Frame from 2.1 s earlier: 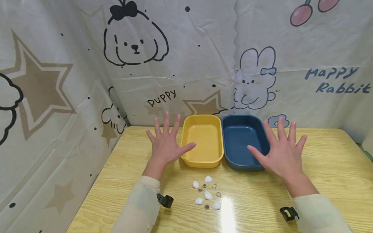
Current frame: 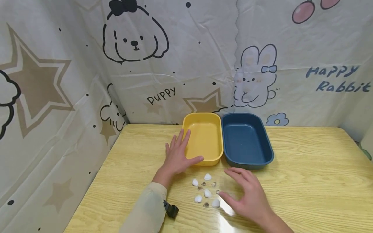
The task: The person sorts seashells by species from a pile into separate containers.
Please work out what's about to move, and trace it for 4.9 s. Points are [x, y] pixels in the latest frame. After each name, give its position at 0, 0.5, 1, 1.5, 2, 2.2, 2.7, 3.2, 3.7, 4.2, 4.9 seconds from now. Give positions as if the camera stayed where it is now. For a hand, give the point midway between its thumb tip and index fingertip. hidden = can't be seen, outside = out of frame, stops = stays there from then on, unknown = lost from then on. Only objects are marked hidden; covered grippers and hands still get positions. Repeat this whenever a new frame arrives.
white seashell: [216, 203] [216, 203] [216, 203] [216, 203] [217, 202] [217, 202] [218, 200] [216, 198] [216, 190] [216, 175] [217, 147]
right hand: [220, 180] [215, 194] [214, 202] [215, 202] [215, 201] [215, 200] [215, 198] [215, 196] [214, 189] [215, 175] [217, 148]

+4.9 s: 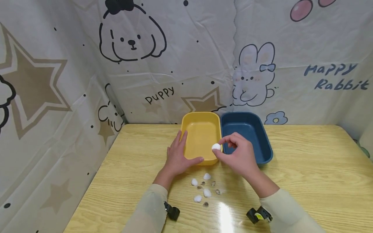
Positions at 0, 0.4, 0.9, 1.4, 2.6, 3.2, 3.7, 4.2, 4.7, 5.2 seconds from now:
white seashell: [216, 147] [214, 139] [214, 130] [214, 122] [210, 123] [209, 125] [211, 134] stops
right hand: [216, 147] [214, 139] [214, 130] [214, 123] [210, 123] stops

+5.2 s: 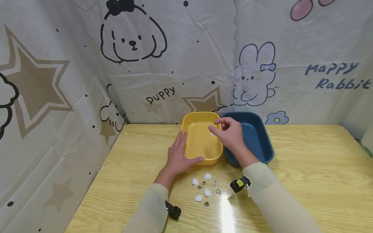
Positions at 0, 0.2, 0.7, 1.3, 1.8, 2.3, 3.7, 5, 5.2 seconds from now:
right hand: [212, 125] [211, 128] [208, 138] [205, 154] [206, 168] [206, 178] [206, 191] stops

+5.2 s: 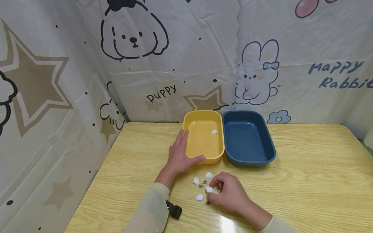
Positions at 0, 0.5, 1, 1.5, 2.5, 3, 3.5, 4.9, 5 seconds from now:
white seashell: [209, 190] [210, 187] [212, 180] [211, 171] [212, 152] [210, 141] [210, 135] [205, 126] [205, 127]
right hand: [208, 189] [210, 186] [211, 179] [210, 171] [211, 153] [210, 142] [209, 136] [205, 127] [205, 127]

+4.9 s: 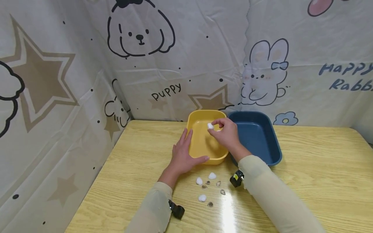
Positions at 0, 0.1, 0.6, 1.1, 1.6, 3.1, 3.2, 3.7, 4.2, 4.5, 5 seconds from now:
white seashell: [210, 126] [210, 127] [216, 135] stops
right hand: [209, 127] [210, 127] [212, 123] [217, 122] [220, 128] [214, 171] [214, 171] [213, 173] stops

